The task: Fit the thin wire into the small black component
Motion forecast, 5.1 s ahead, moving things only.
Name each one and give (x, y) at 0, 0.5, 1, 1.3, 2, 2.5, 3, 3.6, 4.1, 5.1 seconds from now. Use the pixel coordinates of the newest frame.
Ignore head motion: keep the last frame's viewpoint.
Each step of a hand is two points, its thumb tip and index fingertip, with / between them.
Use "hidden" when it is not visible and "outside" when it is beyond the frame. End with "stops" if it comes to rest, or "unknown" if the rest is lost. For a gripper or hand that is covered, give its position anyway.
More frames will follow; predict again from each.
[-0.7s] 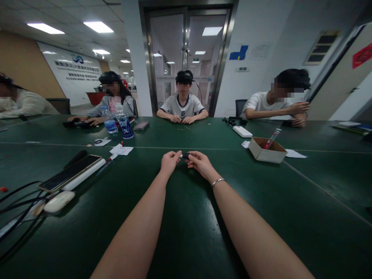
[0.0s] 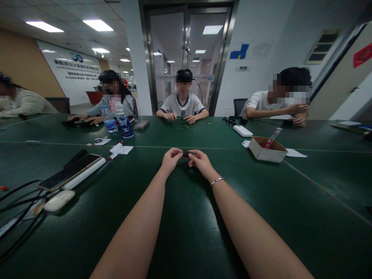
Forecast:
right hand: (187, 155)/(187, 152) (186, 155)/(187, 153) (187, 155)/(188, 152) (187, 155)/(188, 152) (187, 155)/(187, 152) (188, 151)/(189, 156) (187, 157)/(188, 155) (188, 162)/(190, 153) stops

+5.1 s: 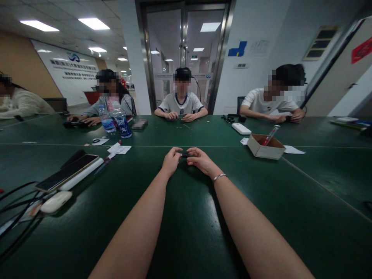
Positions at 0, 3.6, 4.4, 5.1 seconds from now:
right hand: (187, 160)/(188, 151) (179, 162)/(180, 158) (183, 159)/(181, 154) (185, 159)/(184, 151)

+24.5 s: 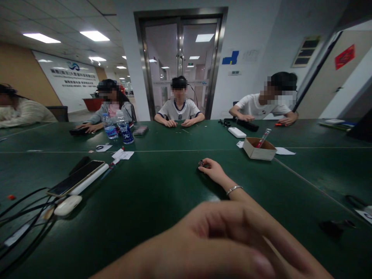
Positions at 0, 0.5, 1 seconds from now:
small black component: (202, 164) (198, 163) (187, 162)
right hand: (199, 168)/(200, 165) (194, 166)/(195, 164) (184, 165)/(184, 162)

